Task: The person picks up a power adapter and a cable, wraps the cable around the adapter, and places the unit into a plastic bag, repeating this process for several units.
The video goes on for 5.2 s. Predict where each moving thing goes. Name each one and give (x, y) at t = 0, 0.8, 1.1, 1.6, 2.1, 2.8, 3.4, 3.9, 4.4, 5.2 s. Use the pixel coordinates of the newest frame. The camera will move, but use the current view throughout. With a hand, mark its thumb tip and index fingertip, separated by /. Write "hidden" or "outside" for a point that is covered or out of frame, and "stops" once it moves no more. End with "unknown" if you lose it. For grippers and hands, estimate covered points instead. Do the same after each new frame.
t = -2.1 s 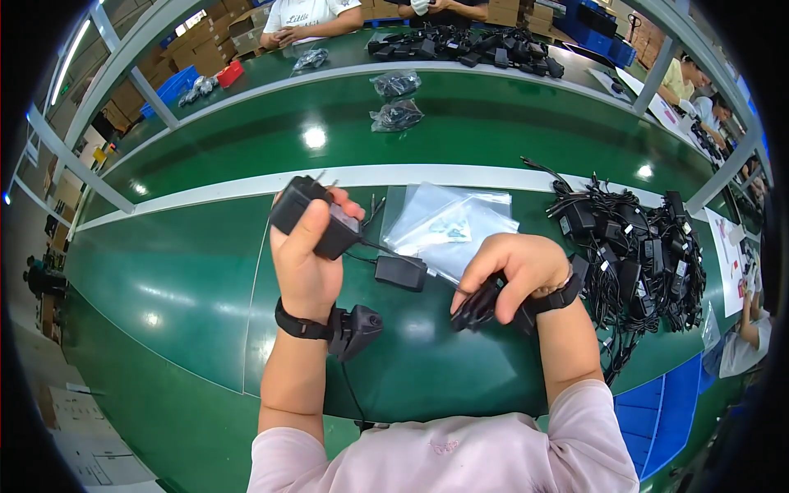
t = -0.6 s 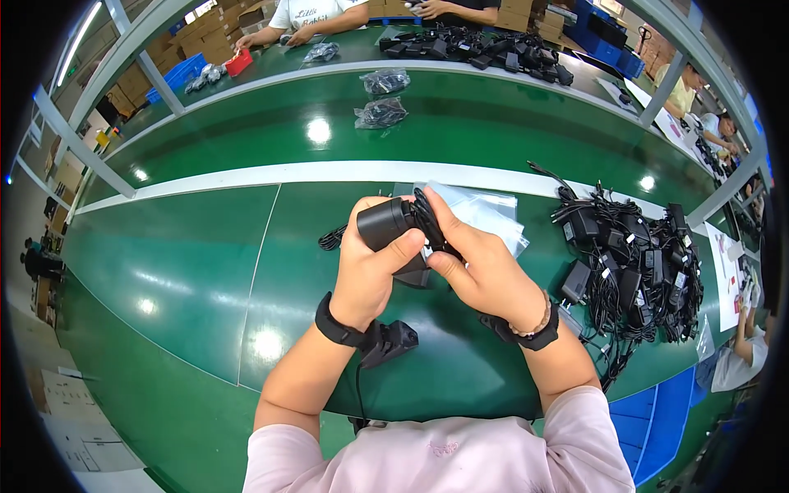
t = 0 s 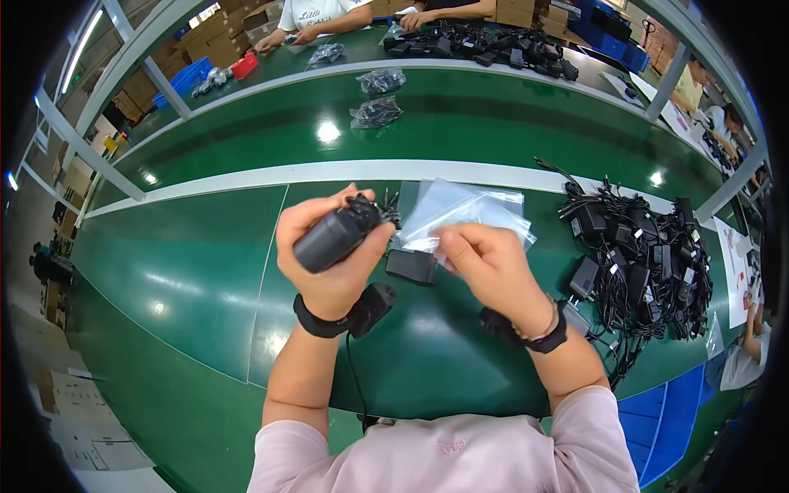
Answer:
black power adapter with cable: (335, 237) (395, 238) (478, 233) (572, 227) (518, 244) (554, 247) (521, 263) (512, 290) (519, 251) (496, 247)
clear plastic bag: (466, 213) (466, 213) (466, 213) (465, 223) (469, 229) (470, 235) (475, 237) (483, 229) (471, 228) (472, 236)
left hand: (394, 228)/(342, 198) (436, 246)/(396, 205) (488, 245)/(479, 209) (489, 255)/(479, 240) (488, 260)/(490, 264) (525, 281)/(510, 273) (491, 237)/(486, 243) (521, 266)/(515, 261) (525, 274)/(520, 266) (520, 284)/(518, 278)
right hand: (440, 252)/(435, 227) (429, 269)/(436, 210) (493, 259)/(508, 201) (589, 234)/(587, 208) (541, 246)/(521, 231) (579, 248)/(560, 229) (523, 281)/(544, 243) (512, 300)/(513, 263) (524, 267)/(536, 236) (502, 277)/(504, 239)

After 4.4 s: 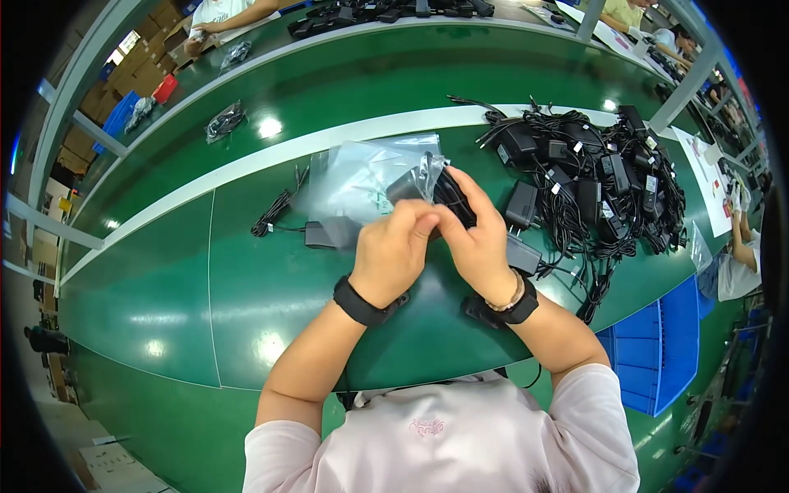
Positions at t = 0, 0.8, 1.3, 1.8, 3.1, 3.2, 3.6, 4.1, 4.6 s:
black power adapter with cable: (429, 194) (401, 196) (356, 191) (341, 201) (308, 229) (306, 231) (289, 235) (295, 244) (330, 246)
clear plastic bag: (370, 182) (372, 191) (346, 189) (339, 202) (327, 225) (322, 229) (307, 217) (293, 240) (341, 238)
left hand: (434, 215)/(427, 208) (433, 227)/(429, 222) (451, 225)/(450, 218) (301, 195)/(264, 172) (339, 238)/(339, 218) (329, 231)/(329, 213) (314, 228)/(313, 214) (326, 244)/(321, 221) (340, 236)/(333, 221)
right hand: (439, 208)/(447, 173) (418, 225)/(410, 185) (392, 204)/(384, 160) (365, 208)/(366, 171) (351, 268)/(337, 205) (355, 260)/(345, 193) (371, 234)/(366, 171) (347, 233)/(337, 207) (356, 234)/(356, 227)

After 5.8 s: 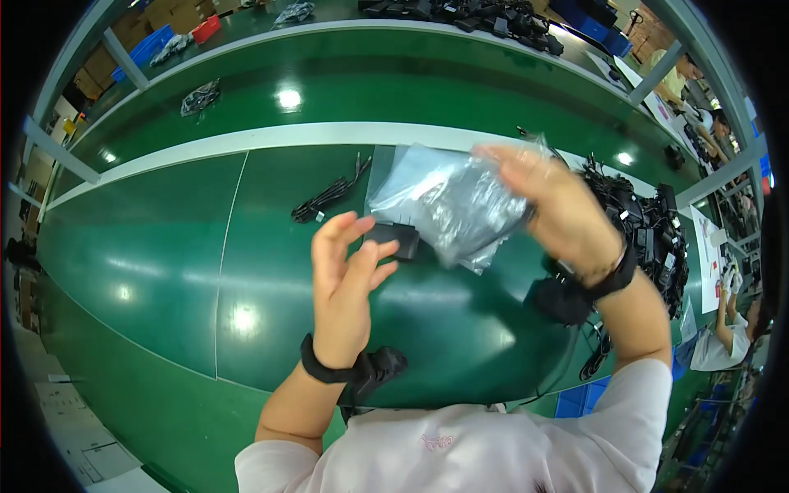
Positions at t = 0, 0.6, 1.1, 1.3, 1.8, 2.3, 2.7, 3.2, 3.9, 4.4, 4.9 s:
black power adapter with cable: (478, 210) (472, 73) (430, 70) stops
clear plastic bag: (471, 207) (471, 74) (427, 72) stops
black power adapter with cable: (559, 301) (559, 301) (559, 301) (543, 286) (524, 298) (317, 220) (406, 248) (396, 255) (309, 285) (322, 274) (346, 275)
left hand: (366, 241)/(353, 214) (335, 247)/(342, 235) (338, 242)/(362, 238) (361, 246)/(382, 246) (547, 334)/(543, 276) (270, 220)/(317, 158) (417, 249)/(422, 208) (398, 242)/(411, 217) (378, 282)/(339, 234) (373, 281)/(345, 227) (389, 289)/(371, 240)
right hand: (505, 165)/(476, 154) (472, 80)/(474, 60) (567, 297)/(572, 260) (549, 305)/(559, 259) (523, 334)/(555, 292) (476, 305)/(457, 273) (464, 224)/(462, 187) (430, 256)/(426, 208) (432, 272)/(421, 256) (438, 246)/(411, 246) (434, 272)/(406, 250)

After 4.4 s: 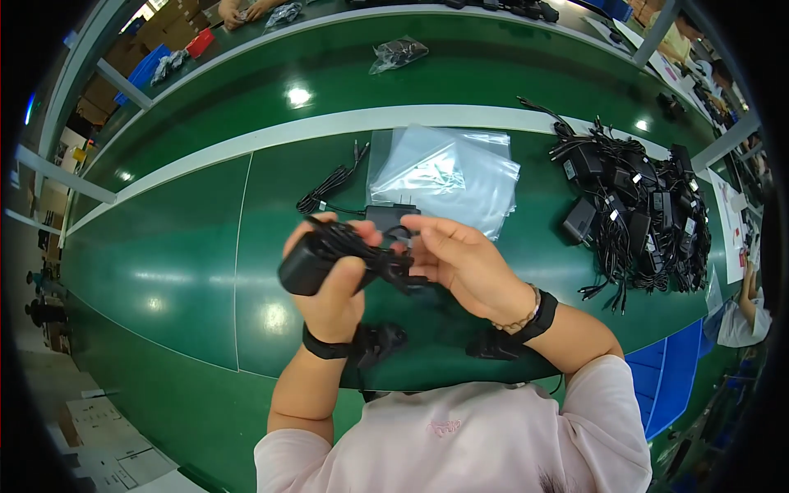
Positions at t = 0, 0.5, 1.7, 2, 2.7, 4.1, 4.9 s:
black power adapter with cable: (318, 260) (340, 259) (557, 177) (515, 182) (525, 185) (482, 173) (385, 140)
clear plastic bag: (446, 176) (446, 176) (450, 177) (451, 179) (461, 188) (455, 185) (384, 120)
left hand: (358, 260)/(330, 212) (377, 267)/(357, 221) (455, 204)/(446, 195) (467, 214)/(457, 215) (482, 215)/(458, 223) (489, 203)/(475, 202) (498, 198)/(489, 186)
right hand: (429, 221)/(405, 225) (423, 247)/(399, 229) (568, 182)/(550, 174) (534, 185)/(508, 180) (540, 190)/(518, 182) (481, 205)/(477, 166) (452, 159)/(447, 87)

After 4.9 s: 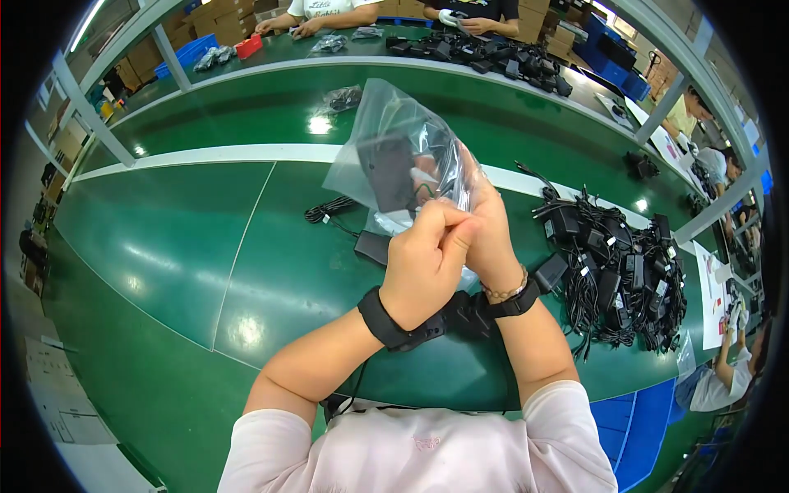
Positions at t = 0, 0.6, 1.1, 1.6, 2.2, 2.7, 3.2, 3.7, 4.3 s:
black power adapter with cable: (394, 170) (376, 209) (374, 211) (369, 228) (337, 224) (313, 217) (306, 223) (384, 231) (388, 245)
clear plastic bag: (397, 154) (395, 216) (387, 214) (380, 229) (352, 232) (347, 216) (343, 201) (399, 234) (389, 235)
left hand: (470, 226)/(465, 216) (389, 207)/(394, 189) (374, 217)/(394, 221) (350, 212)/(362, 196) (365, 230)/(369, 214) (325, 213)/(337, 201) (328, 218)/(337, 200) (382, 228)/(371, 202) (366, 232)/(364, 242)
right hand: (440, 193)/(448, 140) (407, 219)/(411, 181) (384, 236)/(402, 190) (395, 238)/(403, 198) (388, 246)/(383, 205) (411, 229)/(412, 218) (420, 208)/(411, 181) (411, 224)/(403, 219) (412, 222)/(392, 225)

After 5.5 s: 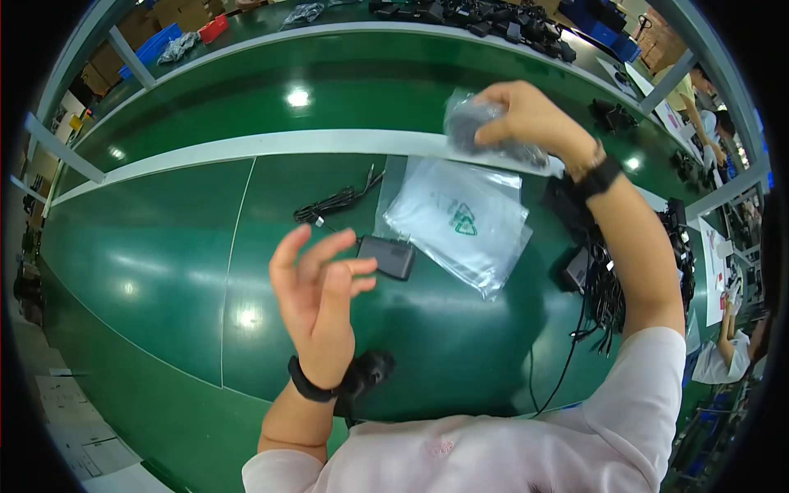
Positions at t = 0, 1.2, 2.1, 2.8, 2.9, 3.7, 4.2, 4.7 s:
black power adapter with cable: (481, 128) (482, 94) stops
clear plastic bag: (487, 131) (482, 97) stops
black power adapter with cable: hidden (585, 205) (732, 207) (346, 232) (333, 225) (408, 269) stops
left hand: (339, 264)/(310, 228) (525, 448)/(546, 435) (520, 324)/(530, 314) (354, 206)/(357, 193) (341, 204)/(336, 186) (430, 270)/(406, 234) (440, 280)/(411, 248) (435, 281)/(409, 252)
right hand: (482, 140)/(475, 114) (598, 196)/(597, 178) unknown

